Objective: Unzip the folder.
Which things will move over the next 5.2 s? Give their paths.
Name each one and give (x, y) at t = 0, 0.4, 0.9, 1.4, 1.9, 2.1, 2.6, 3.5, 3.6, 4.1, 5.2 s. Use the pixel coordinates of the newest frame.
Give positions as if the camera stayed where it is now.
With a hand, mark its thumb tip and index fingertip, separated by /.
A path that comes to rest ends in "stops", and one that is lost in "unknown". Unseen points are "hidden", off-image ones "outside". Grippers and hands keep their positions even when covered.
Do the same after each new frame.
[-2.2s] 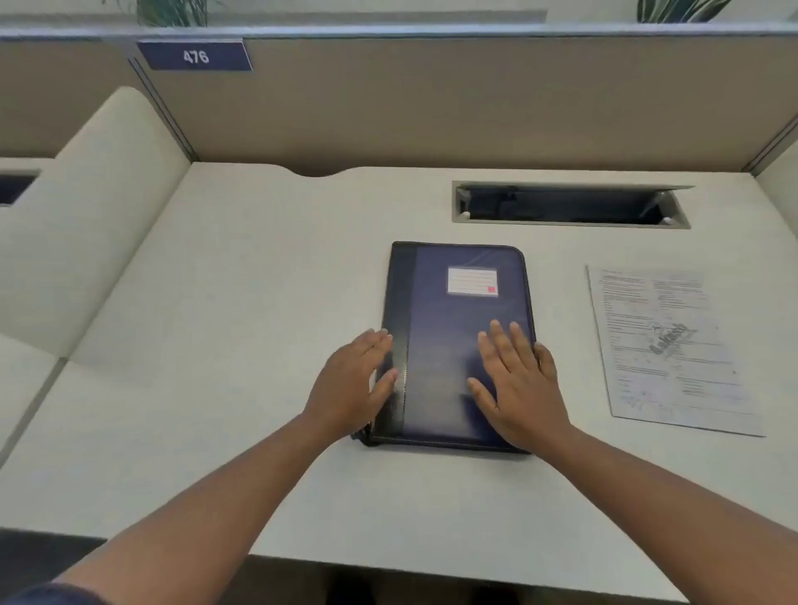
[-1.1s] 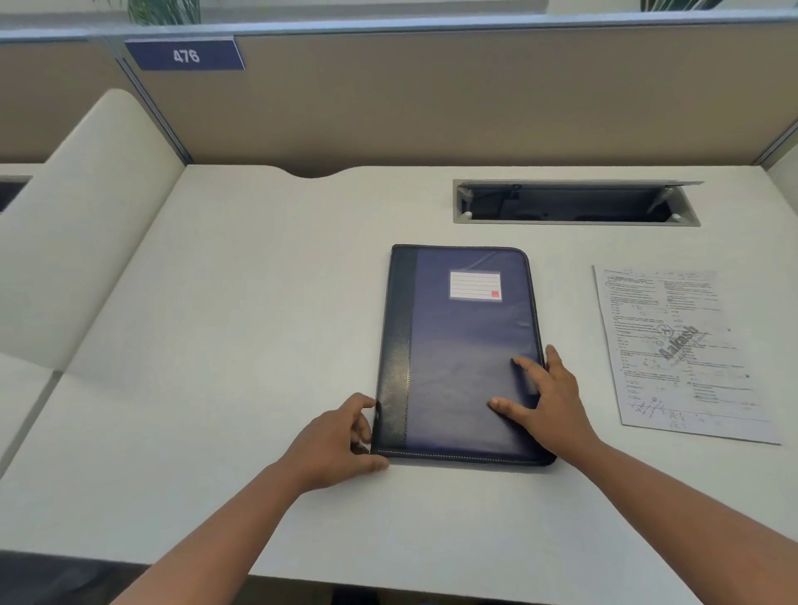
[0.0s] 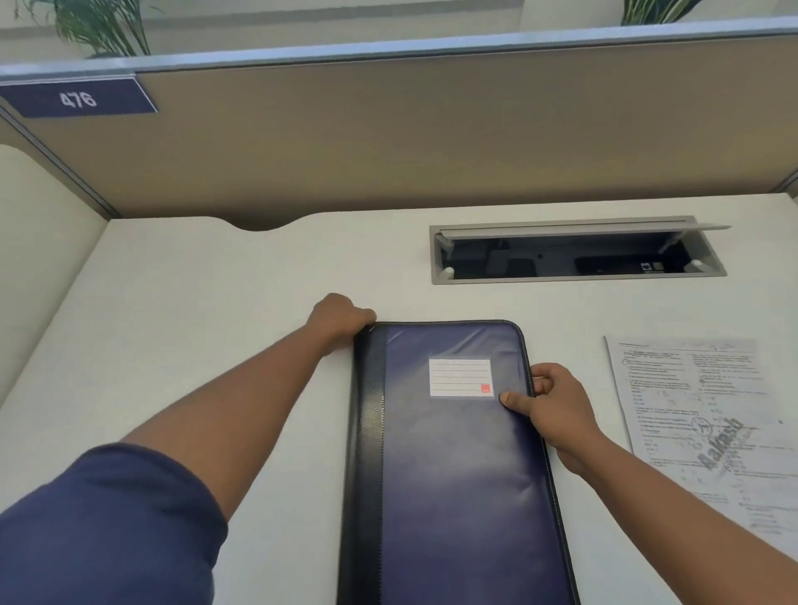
navy blue zip folder: (451, 472) (446, 466) (435, 455) (437, 453) (433, 458) (428, 458) (434, 444) (437, 447) (435, 447) (434, 446) (437, 456)
left hand: (369, 319)/(352, 322) (401, 309)/(396, 305) (474, 308)/(464, 311) (459, 315)/(461, 307) (450, 338)/(454, 336) (449, 332)/(446, 336) (440, 305)/(442, 312) (487, 369)/(511, 374) (486, 369)/(510, 374) (481, 368)/(508, 371) (544, 499)/(554, 506)
right hand: (500, 397)/(524, 375) (499, 397)/(520, 377) (498, 362)/(510, 357) (476, 316)/(493, 318) (472, 329)/(486, 322) (493, 325)/(504, 320) (526, 380)/(538, 379) (520, 427)/(513, 396) (516, 425)/(513, 399) (539, 434)/(534, 440) outside

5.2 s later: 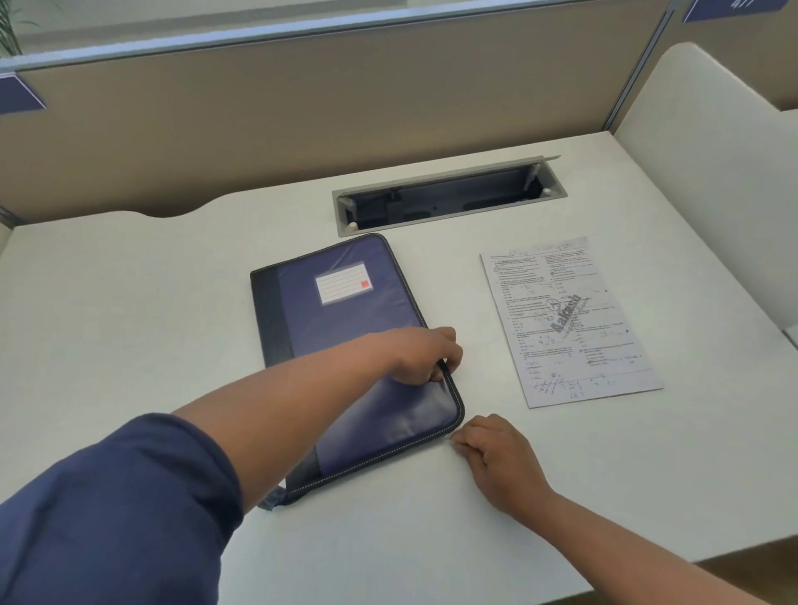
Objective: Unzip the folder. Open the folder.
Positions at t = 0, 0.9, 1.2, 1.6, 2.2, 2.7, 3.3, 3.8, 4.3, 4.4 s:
navy blue zip folder: (352, 362) (347, 355) (345, 356) (340, 356) (334, 357) (340, 352) (363, 366) (380, 370) (329, 394) (301, 401)
left hand: (435, 371)/(442, 374) (385, 470)/(369, 479) (392, 469)/(370, 496) (364, 472)/(362, 500) (355, 486)/(350, 510) (242, 509)/(247, 526) (302, 436)/(287, 422) (322, 425)/(305, 400) (214, 343)/(209, 285) (153, 357)/(142, 273)
right hand: (462, 446)/(455, 449) (434, 404)/(450, 401) (429, 406)/(451, 415) (420, 413)/(447, 416) (409, 419)/(426, 429) (422, 406)/(436, 416) (453, 429)/(469, 445) (445, 383)/(449, 396) (307, 420)/(301, 385) (353, 409)/(358, 369)

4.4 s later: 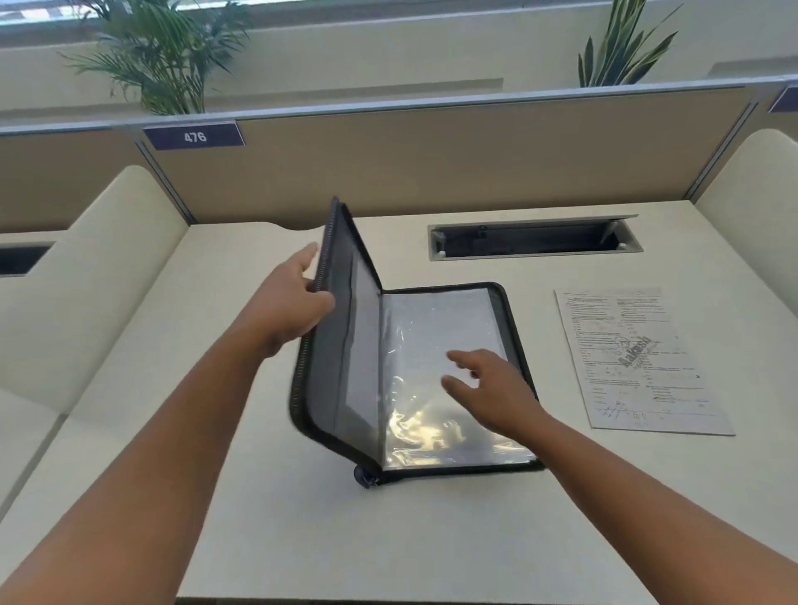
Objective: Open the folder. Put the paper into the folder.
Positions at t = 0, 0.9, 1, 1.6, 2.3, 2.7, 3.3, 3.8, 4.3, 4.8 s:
navy blue zip folder: (397, 372) (400, 390) (401, 391) (404, 388) (406, 379) stops
printed paper sheets: (635, 357) (635, 357) (635, 357) (635, 357) (639, 353) (640, 351) (621, 313) (659, 312) (667, 323) (533, 281)
left hand: (323, 300)/(324, 246) (278, 400)/(273, 368) (281, 403)/(274, 373) (458, 382)/(452, 351) (596, 368)/(590, 367) (603, 360)/(612, 358) (558, 323)/(569, 309) (594, 290)/(611, 283) (604, 311)/(613, 305) (481, 277)/(492, 275)
right hand: (444, 377)/(448, 352) (495, 439)/(518, 406) (496, 439)/(518, 404) (564, 397)/(580, 376) (676, 406)/(704, 396) (680, 408)/(704, 397) (663, 348)/(662, 336) (698, 351)/(702, 330) (696, 370)/(690, 363) (576, 302)/(566, 294)

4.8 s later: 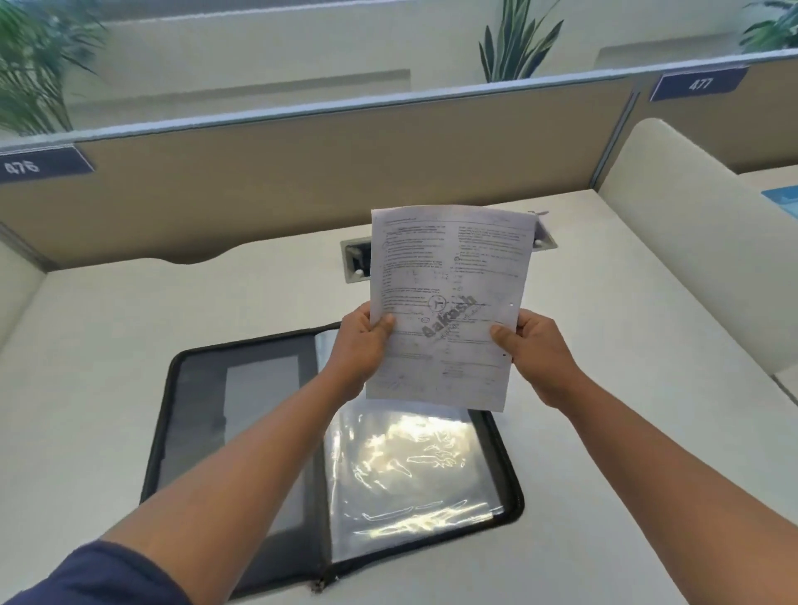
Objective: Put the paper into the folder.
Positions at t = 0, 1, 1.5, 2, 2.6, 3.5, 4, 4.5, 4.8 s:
navy blue zip folder: (324, 449) (316, 431) stops
printed paper sheets: (446, 309) (423, 235) (375, 219) (365, 247) (382, 263) (382, 277) (375, 309) (380, 315) (381, 340)
left hand: (390, 313)/(402, 308) (356, 344)/(357, 344) (350, 345)/(360, 328) (357, 346)/(354, 327) (340, 321)/(333, 326) (327, 324)/(327, 322) (350, 347)/(311, 274) (350, 347)/(313, 278) (351, 347)/(315, 279)
right hand: (493, 327)/(482, 318) (448, 254)/(444, 246) (397, 245)/(393, 237) (392, 267)/(386, 258) (408, 274)/(400, 264) (410, 280)/(402, 273) (411, 306)/(401, 302) (411, 279)/(404, 279) (416, 302)/(409, 301)

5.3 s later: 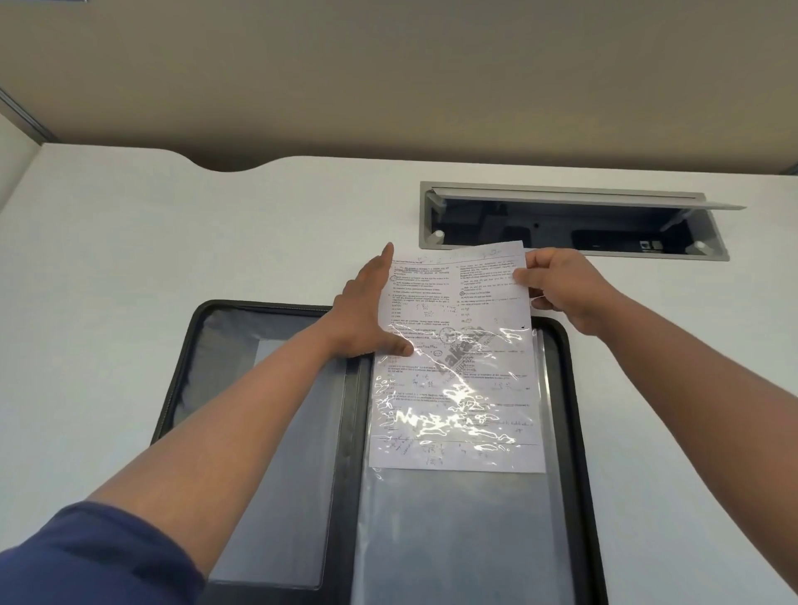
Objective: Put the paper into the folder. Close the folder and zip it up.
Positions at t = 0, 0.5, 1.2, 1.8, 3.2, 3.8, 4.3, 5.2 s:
navy blue zip folder: (359, 455) (358, 458) (358, 460) (357, 463) (354, 514) (343, 512) outside (492, 533)
printed paper sheets: (458, 355) (456, 399) (456, 434) (452, 473) (455, 492) (455, 492) (455, 492) hidden
left hand: (415, 353)/(389, 246) (412, 355)/(400, 260) (412, 353)/(411, 307) (412, 350)/(412, 336) outside/(372, 506) (173, 489)/(134, 485) (135, 483)/(94, 549) outside/(425, 515)
right hand: (515, 274)/(508, 277) (520, 318)/(509, 316) (512, 322)/(499, 322) (498, 356)/(494, 347) (512, 578)/(543, 511) (498, 557)/(532, 490) (514, 564)/(530, 514) (583, 565)/(597, 512)

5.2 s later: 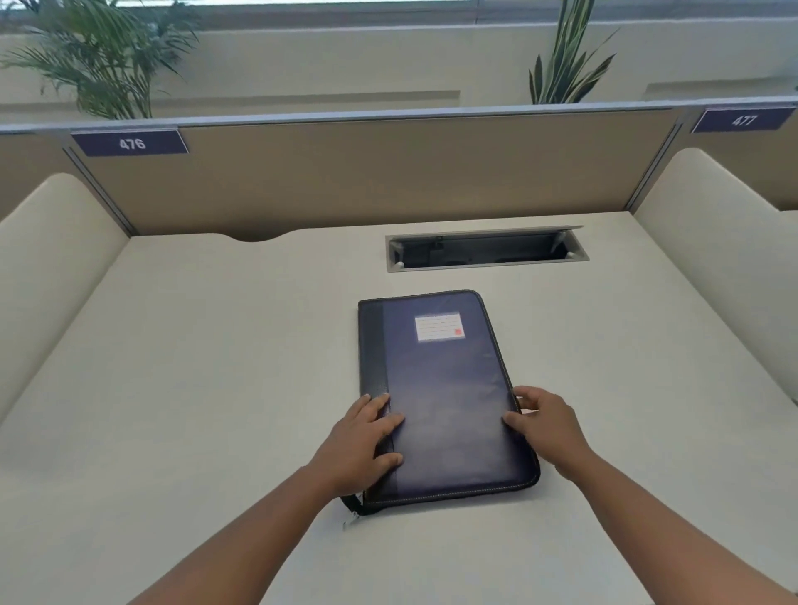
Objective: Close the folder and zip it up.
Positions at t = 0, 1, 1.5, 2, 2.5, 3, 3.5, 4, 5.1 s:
navy blue zip folder: (439, 397) (431, 377) stops
left hand: (403, 457)/(401, 407) (335, 464)/(354, 449) (347, 501)/(356, 495) (349, 495)/(349, 500) (344, 483)/(346, 487) (335, 483)/(332, 486) (472, 490)/(455, 450) (467, 466)/(458, 470) (508, 390)/(505, 385)
right hand: (501, 419)/(511, 396) (432, 469)/(434, 473) (347, 505)/(364, 517) (358, 495)/(368, 515) (413, 484)/(420, 504) (514, 474)/(523, 492) (514, 471)/(518, 483) (525, 445)/(530, 456) (509, 420)/(518, 431)

